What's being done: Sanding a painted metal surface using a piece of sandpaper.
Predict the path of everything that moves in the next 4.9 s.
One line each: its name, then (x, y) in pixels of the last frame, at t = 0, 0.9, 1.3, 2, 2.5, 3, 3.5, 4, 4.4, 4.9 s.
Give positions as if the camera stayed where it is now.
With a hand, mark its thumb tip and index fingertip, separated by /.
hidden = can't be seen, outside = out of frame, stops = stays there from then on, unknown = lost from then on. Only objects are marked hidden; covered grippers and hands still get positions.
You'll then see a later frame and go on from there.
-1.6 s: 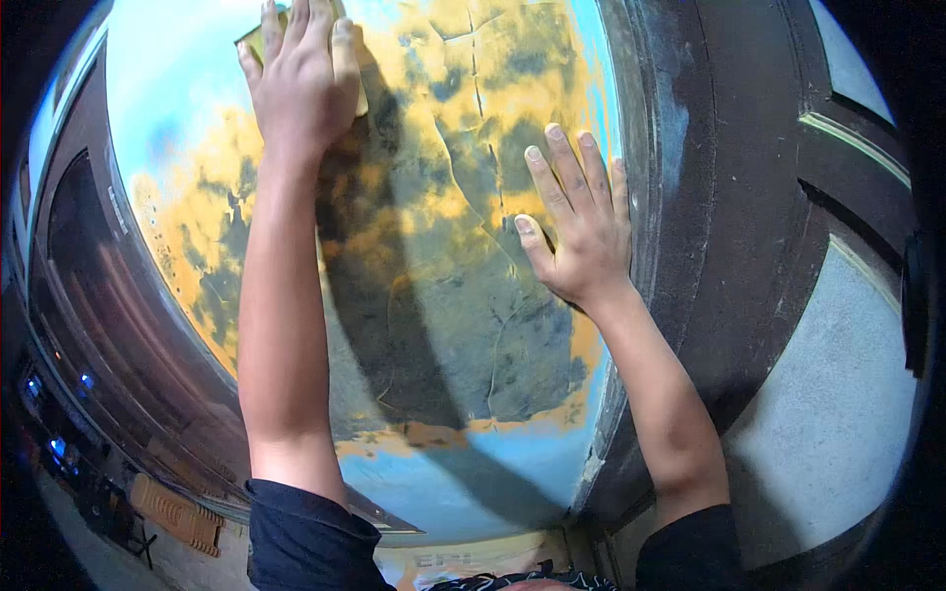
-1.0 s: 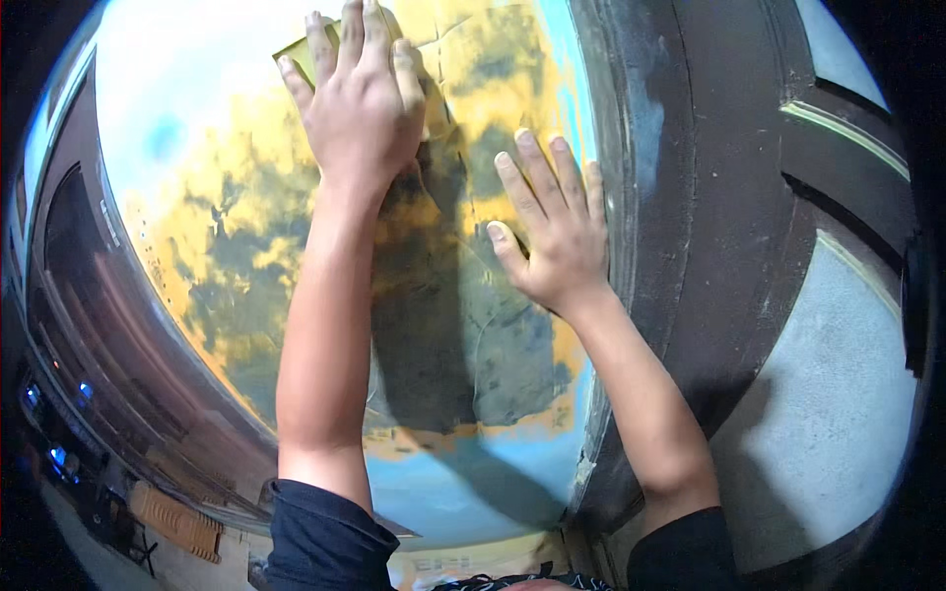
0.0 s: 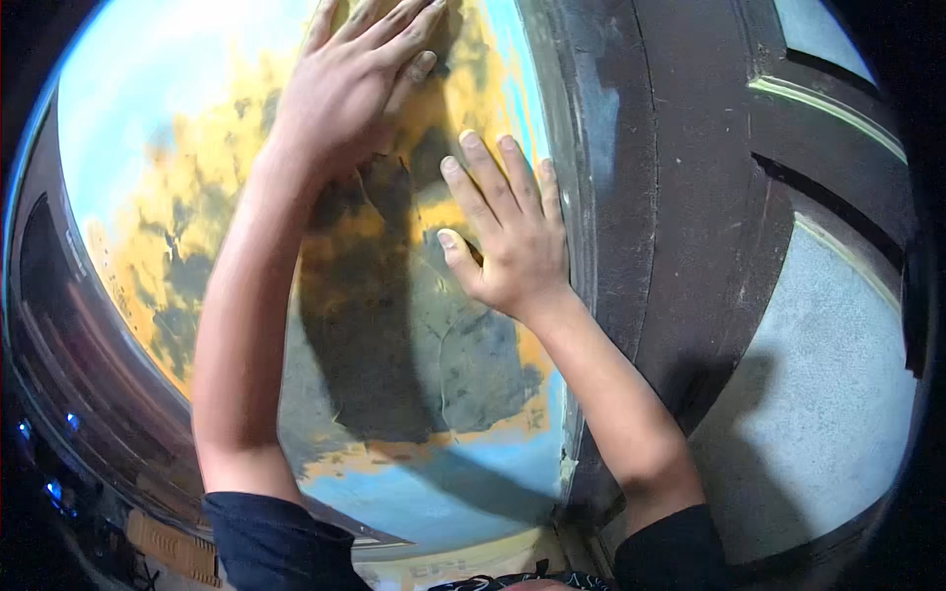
yellow-green sandpaper sheet: (381, 62) (445, 50) (429, 39) (261, 137) (160, 199) (141, 253) (119, 283) (114, 260) (130, 242) (187, 195)
left hand: (448, 34)/outside (467, 52)/(497, 13) (460, 46)/(484, 5) (302, 129)/(288, 64) (202, 168)/(178, 122) (161, 229)/(137, 192) (131, 260)/(110, 227) (130, 237)/(109, 203) (147, 217)/(130, 178) (202, 165)/(188, 116)
right hand: (451, 235)/(452, 165) (450, 237)/(450, 168) (451, 239)/(451, 169) (460, 232)/(456, 167) (470, 227)/(461, 161) (400, 116)/(383, 52) (411, 73)/(396, 15) (420, 78)/(409, 19) (439, 81)/(422, 25) (417, 88)/(418, 18)

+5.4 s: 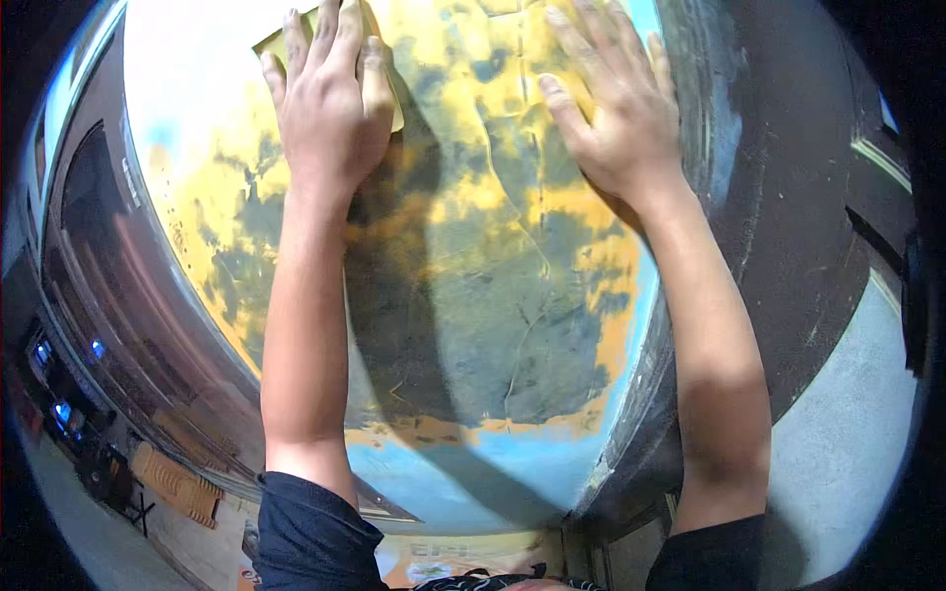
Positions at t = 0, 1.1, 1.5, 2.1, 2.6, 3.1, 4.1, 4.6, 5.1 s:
yellow-green sandpaper sheet: (328, 74) (351, 71) (354, 114) (231, 152) (218, 209) (191, 217) (212, 227) (229, 233) (205, 229)
left hand: (389, 53)/outside (398, 41)/outside (406, 89)/(389, 34) (261, 128)/(242, 82) (228, 189)/(210, 147) (204, 199)/(189, 160) (234, 213)/(217, 172) (243, 222)/(228, 179) (216, 207)/(201, 167)
right hand: (553, 71)/(563, 12) (576, 63)/(576, 20) (576, 67)/(565, 13) (582, 68)/(556, 10) (594, 69)/(570, 14) (592, 71)/(572, 15) (613, 58)/(589, 6) stops

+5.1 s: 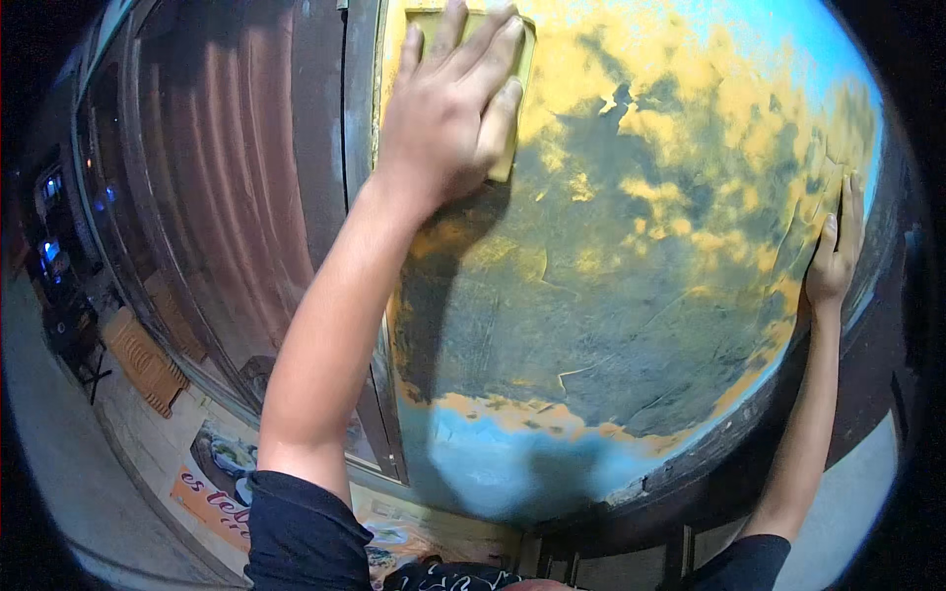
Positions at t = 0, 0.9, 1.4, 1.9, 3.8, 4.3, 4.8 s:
yellow-green sandpaper sheet: (466, 92) (445, 49) (474, 94) (517, 61) (664, 84) (720, 94) (793, 177)
left hand: (512, 80)/(521, 21) (504, 42)/outside (527, 83)/(533, 20) (587, 52)/outside (722, 87)/(701, 24) (766, 104)/(754, 42) (818, 192)/(833, 145)

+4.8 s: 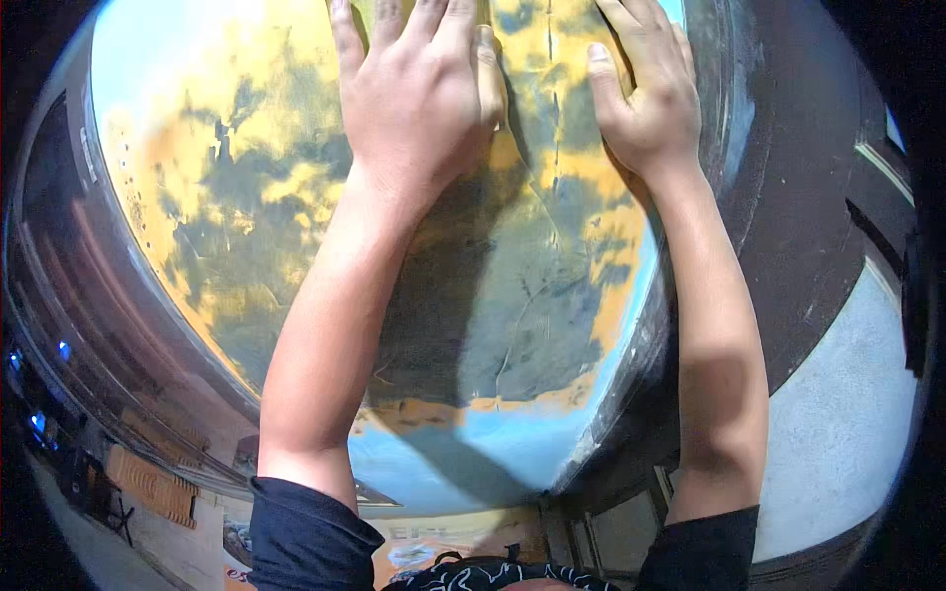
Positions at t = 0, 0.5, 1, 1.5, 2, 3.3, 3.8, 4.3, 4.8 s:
yellow-green sandpaper sheet: (421, 37) (506, 23) (503, 52) (418, 11) (406, 83) (191, 144) (173, 185) (148, 192) (175, 192)
left hand: (482, 18)/outside (559, 21)/outside (565, 34)/outside (492, 1)/outside (452, 44)/outside (215, 104)/(203, 58) (188, 154)/(175, 107) (166, 170)/(154, 130) (185, 160)/(178, 109)
right hand: (605, 44)/outside (625, 45)/outside unknown

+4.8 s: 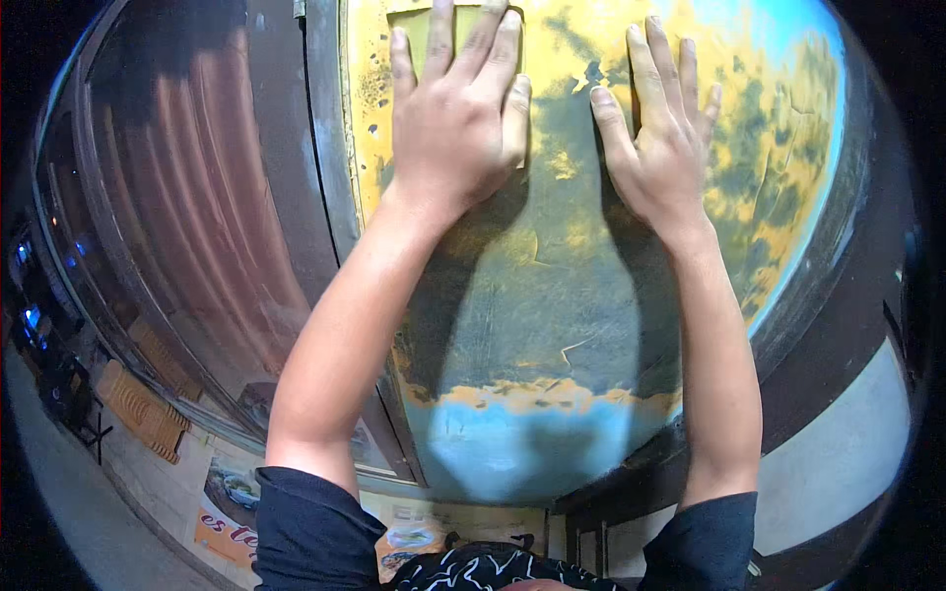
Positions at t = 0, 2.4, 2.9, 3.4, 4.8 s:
yellow-green sandpaper sheet: (458, 86) (757, 148) (787, 183) (799, 173) (792, 176)
left hand: (524, 64)/(504, 6) (681, 103)/(661, 37) (720, 136)/(731, 75) unknown
right hand: (599, 91)/(627, 25) (742, 143)/(769, 101) (777, 178)/(797, 131) (785, 147)/(809, 128) (759, 151)/(793, 120)

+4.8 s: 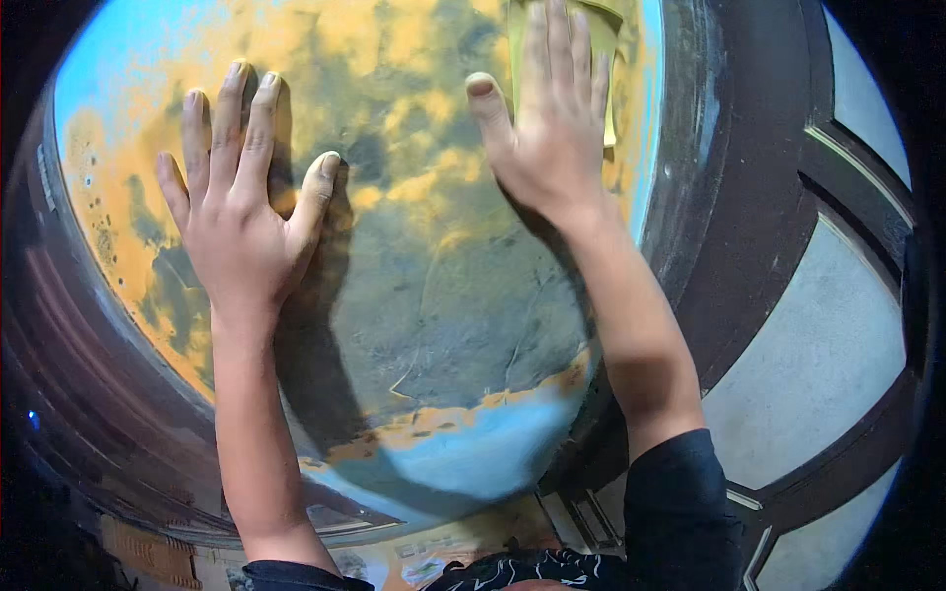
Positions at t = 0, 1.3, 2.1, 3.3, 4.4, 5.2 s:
yellow-green sandpaper sheet: (566, 71) (270, 89) (178, 183) (526, 27) (624, 54) (486, 53)
left hand: (319, 153)/(279, 78) (220, 226)/(151, 173) (219, 265)/(152, 213) (177, 177)/(129, 129) (170, 191)/(119, 141) (172, 211)/(112, 159)
right hand: (477, 67)/(553, 1) (177, 164)/(246, 34) (142, 214)/(110, 153) outside (568, 20)/outside (362, 36)/outside

